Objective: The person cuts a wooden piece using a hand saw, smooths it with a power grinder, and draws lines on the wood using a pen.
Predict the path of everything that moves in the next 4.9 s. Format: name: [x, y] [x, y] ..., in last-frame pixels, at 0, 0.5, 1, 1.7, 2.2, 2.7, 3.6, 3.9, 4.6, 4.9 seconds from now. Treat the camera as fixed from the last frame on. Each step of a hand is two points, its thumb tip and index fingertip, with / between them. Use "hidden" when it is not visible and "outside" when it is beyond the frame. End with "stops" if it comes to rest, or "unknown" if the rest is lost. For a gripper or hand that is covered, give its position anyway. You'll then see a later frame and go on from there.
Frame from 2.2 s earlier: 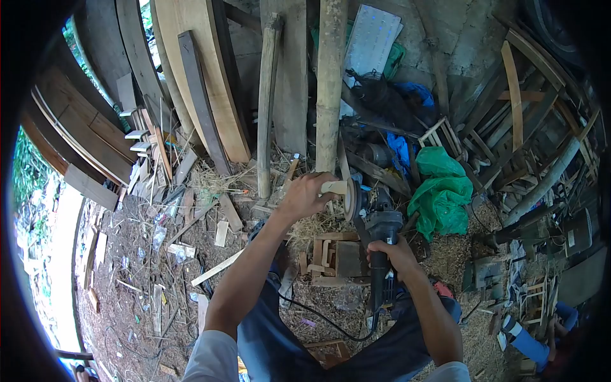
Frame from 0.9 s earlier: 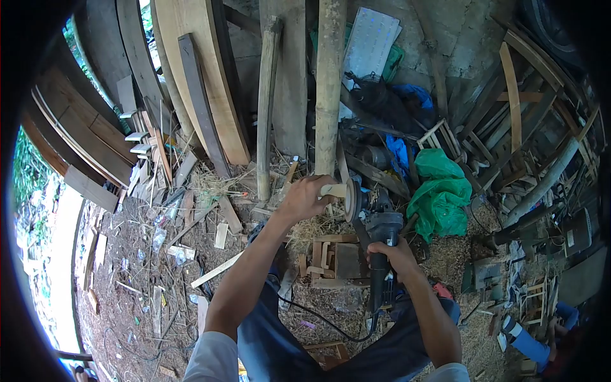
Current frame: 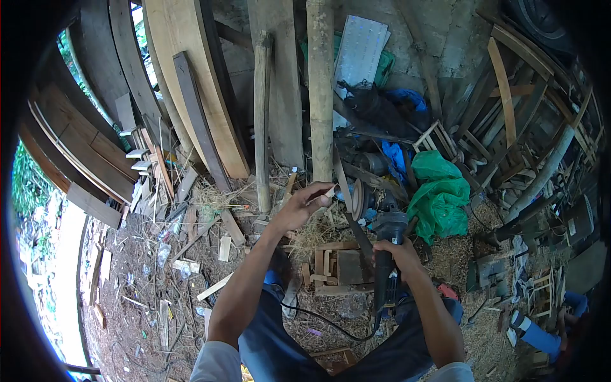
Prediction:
small flat pale wood piece: [330, 192] [325, 198] [316, 187] [328, 189] stops
left hand: [329, 198]/[334, 186] [322, 188]/[327, 176] [316, 184]/[313, 176] [323, 186]/[316, 185] [324, 186]/[319, 185] [323, 186]/[321, 187] [320, 183]/[315, 183] [323, 185]/[316, 185] stops

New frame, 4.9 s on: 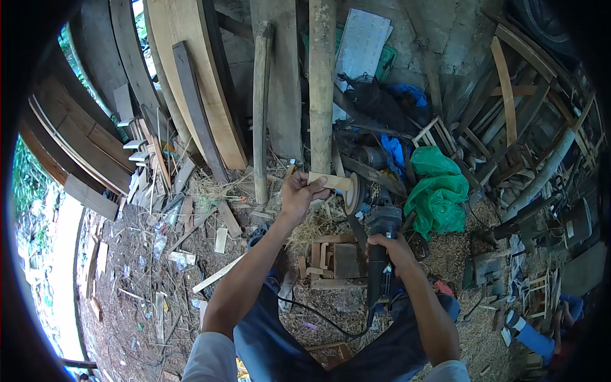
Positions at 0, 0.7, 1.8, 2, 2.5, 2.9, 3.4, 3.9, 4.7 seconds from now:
black angle grinder with sanding disc: [381, 236] [381, 235] [392, 216] [389, 214] [374, 217] [307, 222] [238, 216] [245, 234] [240, 231]
left hand: [323, 179]/[317, 178] [323, 181]/[317, 179] [368, 264]/[368, 246] [368, 267]/[374, 245] [367, 265]/[364, 242] [307, 230]/[293, 236] [243, 241]/[233, 238] [246, 253]/[238, 249] [233, 241]/[229, 243]
right hand: [371, 238]/[373, 241] [372, 238]/[373, 240] [387, 196]/[386, 201] [383, 196]/[383, 201] [373, 197]/[371, 202] [308, 196]/[310, 199] [228, 222]/[237, 218] [240, 242]/[249, 238] [234, 242]/[247, 237]

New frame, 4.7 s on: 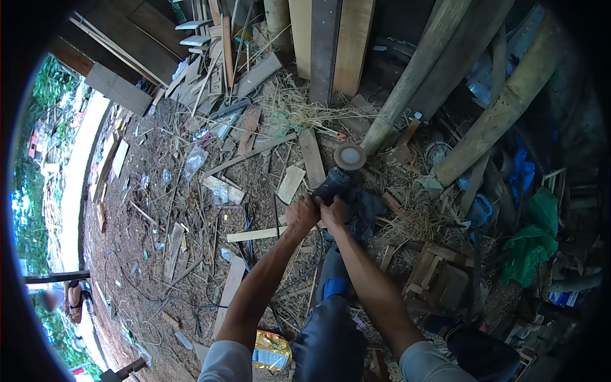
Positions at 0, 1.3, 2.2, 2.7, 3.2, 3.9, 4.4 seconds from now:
small flat pale wood piece: hidden [568, 310] [513, 328] [504, 300] [499, 268] [522, 287] [449, 259]
right hand: [315, 200]/[334, 197] [565, 319]/[557, 306] [516, 331]/[516, 318] [505, 308]/[499, 301] [489, 305]/[484, 300] [515, 306]/[514, 292] [429, 297]/[431, 283]

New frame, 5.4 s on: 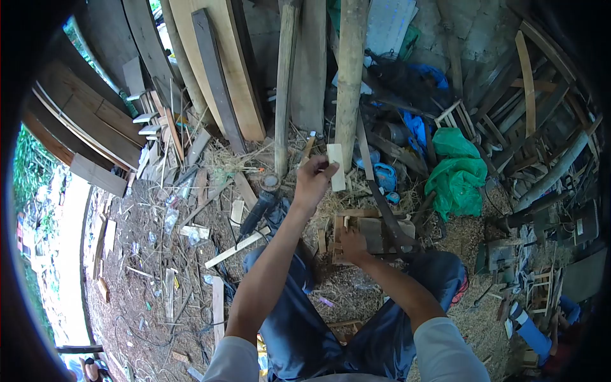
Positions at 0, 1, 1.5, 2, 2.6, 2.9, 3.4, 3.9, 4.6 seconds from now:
small flat pale wood piece: [336, 167] [366, 186] [374, 188] [372, 186] [374, 194] [382, 198] [397, 193] [390, 190] [388, 192]
small curved wood piece: [339, 237] [387, 186] [406, 172] [384, 187] [382, 193] [385, 207] [401, 186] [395, 186] [395, 186]
left hand: [335, 164]/[334, 162] [365, 195]/[364, 180] [372, 193]/[370, 181] [371, 193]/[369, 178] [377, 200]/[375, 184] [380, 208]/[376, 185] [384, 196]/[382, 176] [375, 185]/[369, 169] [371, 182]/[367, 167]
right hand: [342, 245]/[343, 229] [397, 202]/[390, 202] [417, 182]/[403, 184] [387, 198]/[387, 190] [384, 201]/[383, 191] [403, 192]/[398, 182] [422, 192]/[414, 189] [414, 194]/[405, 188] [403, 202]/[401, 190]

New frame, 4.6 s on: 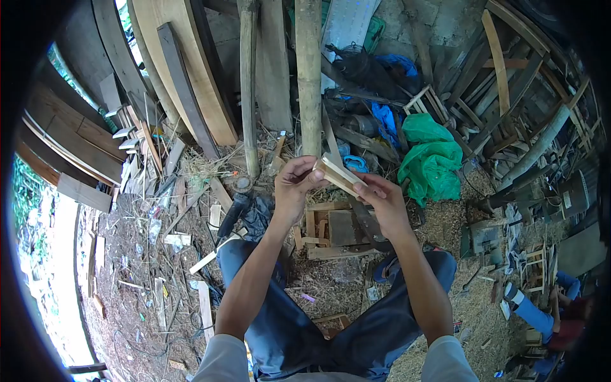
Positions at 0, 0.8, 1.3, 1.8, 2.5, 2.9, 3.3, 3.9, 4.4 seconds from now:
small flat pale wood piece: [338, 180] [329, 177] [329, 170] [328, 171] [329, 174] [329, 174] [328, 176] [333, 173] [335, 177]
small curved wood piece: [345, 173] [336, 171] [353, 160] [346, 165] [341, 167] [335, 167] [334, 170] [352, 162] [342, 167]
left hand: [319, 171]/[316, 157] [317, 171]/[313, 157] [326, 176]/[326, 160] [325, 176]/[327, 159] [329, 182]/[328, 158] [331, 180]/[332, 158] [323, 175]/[326, 159] [322, 171]/[330, 162] [327, 176]/[325, 155]
right hand: [354, 188]/[354, 176] [346, 195]/[348, 179] [359, 181]/[360, 171] [354, 184]/[356, 175] [356, 185]/[360, 170] [348, 191]/[352, 175] [347, 193]/[350, 177] [375, 170]/[366, 173] [363, 177]/[360, 174]

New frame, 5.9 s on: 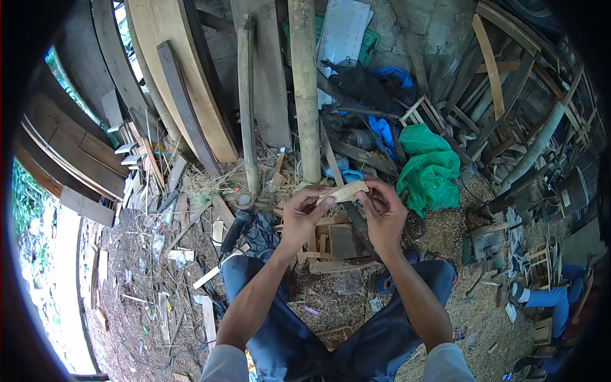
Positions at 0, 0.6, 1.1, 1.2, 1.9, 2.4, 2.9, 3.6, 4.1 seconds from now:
small flat pale wood piece: [344, 197] [351, 197] [352, 196] [353, 198] [340, 197] [337, 185] [334, 179] [336, 180] [338, 188]
left hand: [330, 201]/[328, 192] [329, 202]/[327, 196] [329, 200]/[327, 196] [329, 200]/[327, 196] [334, 209]/[326, 187] [322, 198]/[314, 184] [317, 199]/[305, 193] [316, 199]/[304, 196] [325, 202]/[325, 191]
right hand: [360, 195]/[365, 183] [367, 190]/[372, 181] [370, 189]/[371, 183] [372, 187]/[373, 187] [362, 193]/[366, 176] [363, 191]/[364, 176] [362, 194]/[363, 181] [362, 195]/[365, 184] [359, 199]/[362, 191]

